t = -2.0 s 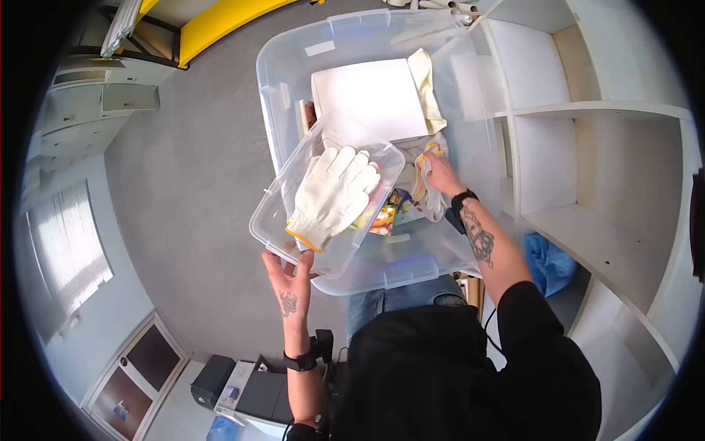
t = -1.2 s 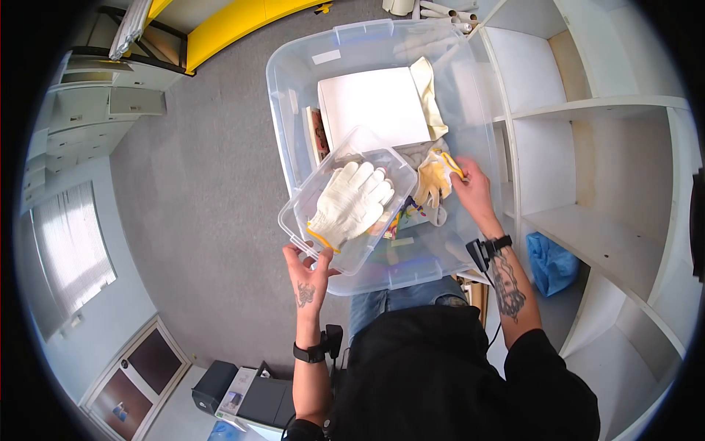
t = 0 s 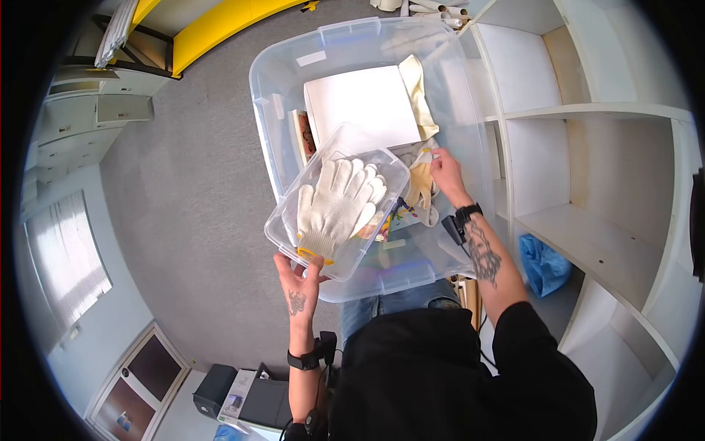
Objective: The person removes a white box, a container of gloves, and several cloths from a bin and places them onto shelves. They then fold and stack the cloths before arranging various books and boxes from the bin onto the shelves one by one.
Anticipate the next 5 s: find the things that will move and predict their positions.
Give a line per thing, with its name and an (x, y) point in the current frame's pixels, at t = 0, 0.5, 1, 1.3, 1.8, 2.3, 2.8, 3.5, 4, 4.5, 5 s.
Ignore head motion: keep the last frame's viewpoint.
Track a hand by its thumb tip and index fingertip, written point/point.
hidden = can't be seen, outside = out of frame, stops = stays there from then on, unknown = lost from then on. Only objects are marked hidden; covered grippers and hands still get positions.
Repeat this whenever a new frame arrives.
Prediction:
small clear plastic container: (336, 205) (339, 212) (349, 211) (360, 209) (380, 237) (427, 224) (465, 230) (471, 229) (466, 338) (541, 406) (634, 412)
white work glove with yellow cuff: (422, 180) (421, 188) (450, 176) (367, 202) (385, 236) (427, 222) (455, 227) (465, 222) (463, 332) (541, 403) (639, 410)
flat white cardboard box: (360, 107) (360, 107) (360, 107) (360, 107) (360, 107) (360, 107) (359, 113) (273, 154) (263, 165) hidden hidden
left hand: (319, 256)/(298, 248) (316, 264)/(297, 254) (327, 255)/(306, 248) (337, 256)/(317, 244) (339, 276)/(326, 251) (315, 168)/(328, 170) (327, 147)/(328, 149) (269, 252)/(243, 232) (231, 329)/(191, 299) unknown
right hand: (436, 162)/(431, 152) (427, 159)/(428, 152) (466, 168)/(465, 156) (367, 228)/(365, 212) (444, 199)/(443, 171) (493, 236)/(492, 230) (501, 276)/(500, 270) (490, 292)/(485, 284) (445, 402)/(445, 388) outside/(480, 432) outside

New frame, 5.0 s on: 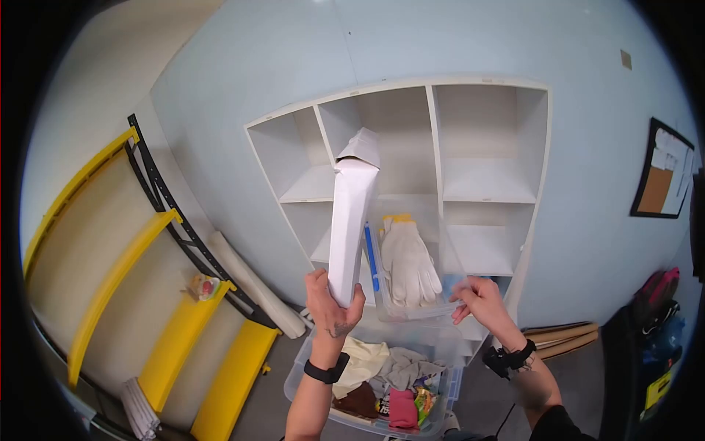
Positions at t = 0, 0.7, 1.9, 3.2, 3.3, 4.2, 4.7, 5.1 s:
small clear plastic container: (410, 262) (429, 257) (399, 211) (401, 209) (402, 209) (405, 218) stops
white work glove with yellow cuff: (409, 260) (414, 248) (401, 204) (406, 196) (406, 197) (406, 216) stops
flat white cardboard box: (352, 215) (338, 213) (340, 192) (337, 181) (338, 180) (339, 257) stops
left hand: (353, 287)/(329, 272) (338, 299)/(308, 289) (355, 257)/(334, 243) (351, 229)/(331, 199) (350, 228)/(330, 199) (319, 388)/(319, 380) (347, 409)/(346, 404) (362, 418)/(360, 413)
right hand: (460, 293)/(454, 294) (440, 269)/(437, 276) (420, 214)/(424, 223) (374, 235)/(394, 231) (374, 237)/(393, 229) (414, 359)/(419, 353) (434, 390)/(434, 388) (434, 391)/(436, 390)

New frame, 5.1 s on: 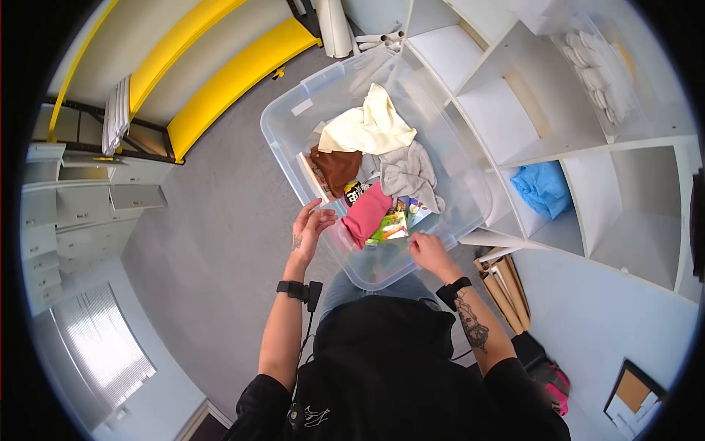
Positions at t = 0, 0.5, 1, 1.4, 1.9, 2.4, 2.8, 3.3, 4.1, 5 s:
cream cloth: (368, 125) (368, 125) (368, 125) (368, 125) (368, 125) (368, 125) (368, 125) (368, 125) (361, 116) (415, 210)
left hand: (317, 210)/(321, 200) (312, 211)/(321, 202) (315, 212)/(323, 204) (315, 213)/(323, 205) (317, 212)/(323, 204) (316, 211)/(323, 204) (315, 212)/(323, 205) (316, 212)/(323, 204) (322, 212)/(327, 202) (350, 224)/(366, 220)
right hand: (412, 243)/(414, 243) (404, 247)/(408, 244) (409, 247)/(409, 243) (410, 250)/(410, 245) (411, 249)/(410, 243) (410, 249)/(409, 243) (409, 249)/(409, 243) (384, 213)/(387, 206) (374, 153)/(373, 145) (402, 281)/(393, 279)

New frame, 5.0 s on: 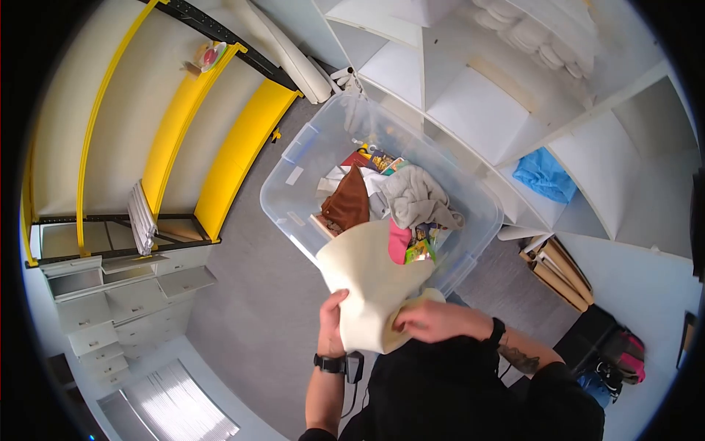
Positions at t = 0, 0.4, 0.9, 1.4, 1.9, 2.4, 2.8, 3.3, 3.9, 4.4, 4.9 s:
cream cloth: (372, 284) (345, 326) (292, 354) (332, 340) (352, 351) (305, 406) (321, 364) (342, 350) (371, 330) (349, 368) (365, 414)
left hand: (346, 291)/(364, 279) (307, 372)/(308, 340) (202, 346)/(224, 318) (261, 271)/(270, 259) (264, 284)/(267, 275) (201, 299)/(206, 281) (203, 270)/(202, 253) (270, 288)/(251, 258) (299, 288)/(288, 256) (382, 325)/(385, 302) (383, 347)/(363, 318)
right hand: (409, 328)/(400, 327) (391, 268)/(387, 256) (405, 269)/(400, 269) (480, 275)/(471, 274) (522, 288)/(518, 283) (598, 309)/(596, 288) (584, 254)/(573, 242) (513, 259)/(518, 246) (506, 261)/(519, 242) (393, 326)/(397, 301) (370, 368)/(368, 355)

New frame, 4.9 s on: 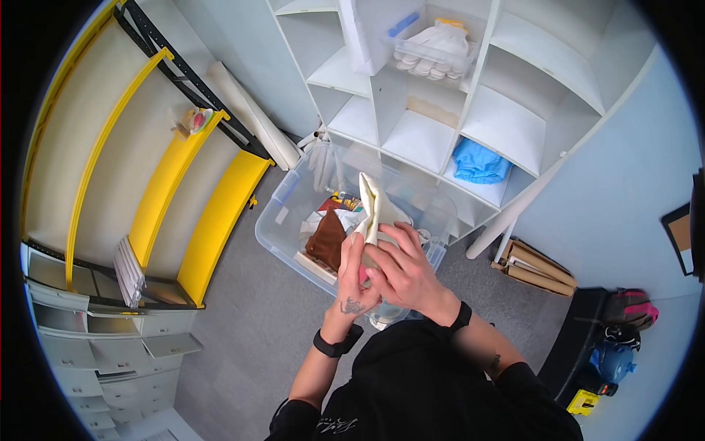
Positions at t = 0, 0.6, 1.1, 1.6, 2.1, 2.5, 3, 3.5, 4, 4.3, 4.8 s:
cream cloth: (377, 209) (342, 281) (344, 281) (380, 263) (379, 256) (374, 243) (394, 274) (383, 268) (394, 269) (393, 273) (386, 275)
left hand: (381, 268)/(361, 231) (310, 280)/(296, 232) (301, 266)/(299, 233) (341, 259)/(340, 244) (341, 268)/(339, 244) (329, 252)/(332, 243) (378, 282)/(387, 269) (363, 275)/(373, 255) (373, 261)/(382, 255) (368, 259)/(368, 257) (362, 265)/(361, 262)
right hand: (374, 266)/(370, 248) (385, 247)/(365, 251) (376, 254)/(363, 241) (414, 253)/(408, 237) (420, 258)/(418, 229) (419, 250)/(424, 237) (399, 247)/(394, 223) (397, 267)/(390, 247) (407, 249)/(401, 233) (410, 263)/(405, 257) (402, 261)/(397, 247)

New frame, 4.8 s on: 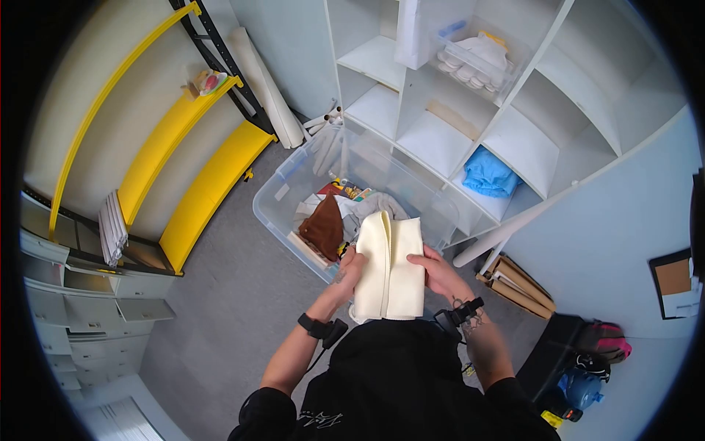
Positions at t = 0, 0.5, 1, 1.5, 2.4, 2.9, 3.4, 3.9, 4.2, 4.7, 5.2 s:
cream cloth: (389, 268) (387, 274) (396, 275) (421, 251) (476, 240) (591, 150) (589, 145) (534, 133) (530, 126) (525, 131) (525, 131)
left hand: (367, 255)/(365, 251) (356, 259)/(360, 238) (368, 263)/(372, 247) (394, 250)/(385, 220) (436, 247)/(448, 233) (551, 115)/(565, 116) (540, 127)/(561, 124) (508, 157)/(516, 139) (508, 147)/(514, 132) (400, 233)/(404, 215) (330, 263)/(335, 250)
right hand: (408, 257)/(404, 243) (424, 253)/(414, 247) (439, 251)/(424, 247) (445, 253)/(442, 228) (498, 246)/(499, 218) (606, 179)/(622, 161) (599, 184)/(601, 167) (526, 167)/(535, 150) (512, 149)/(518, 136) (488, 171)/(483, 164) (385, 257)/(382, 257)

